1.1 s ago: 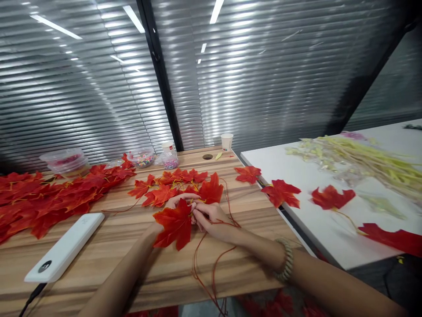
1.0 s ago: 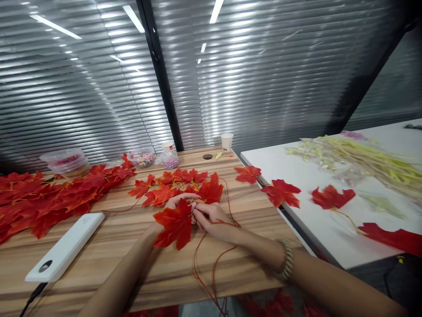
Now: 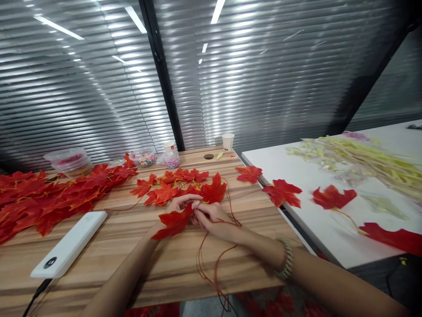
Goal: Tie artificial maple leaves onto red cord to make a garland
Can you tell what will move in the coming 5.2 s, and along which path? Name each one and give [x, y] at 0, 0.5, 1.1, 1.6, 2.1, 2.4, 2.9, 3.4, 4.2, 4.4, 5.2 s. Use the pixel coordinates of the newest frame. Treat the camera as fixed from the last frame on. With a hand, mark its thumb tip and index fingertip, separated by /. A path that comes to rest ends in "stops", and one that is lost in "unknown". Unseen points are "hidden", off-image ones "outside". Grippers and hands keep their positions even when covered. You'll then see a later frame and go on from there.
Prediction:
red maple leaf sprig: [182, 217] [181, 218] [182, 218] [182, 218] [182, 221] [182, 222] [183, 223] [182, 222] [183, 214] [183, 214] [198, 222]
left hand: [199, 201]/[203, 200] [200, 204]/[203, 201] [201, 204]/[204, 200] [201, 205]/[205, 200] [201, 205]/[204, 203] [202, 206]/[205, 203] [201, 206]/[206, 203] [201, 206]/[205, 202] [196, 205]/[200, 197] [197, 209]/[200, 198] [198, 207]/[197, 207]
right hand: [198, 211]/[194, 222] [197, 212]/[192, 220] [197, 212]/[193, 221] [198, 212]/[194, 221] [197, 213]/[195, 221] [197, 213]/[194, 221] [197, 213]/[192, 220] [197, 213]/[193, 221] [198, 202]/[198, 215] [197, 201]/[196, 211] [198, 201]/[202, 212]

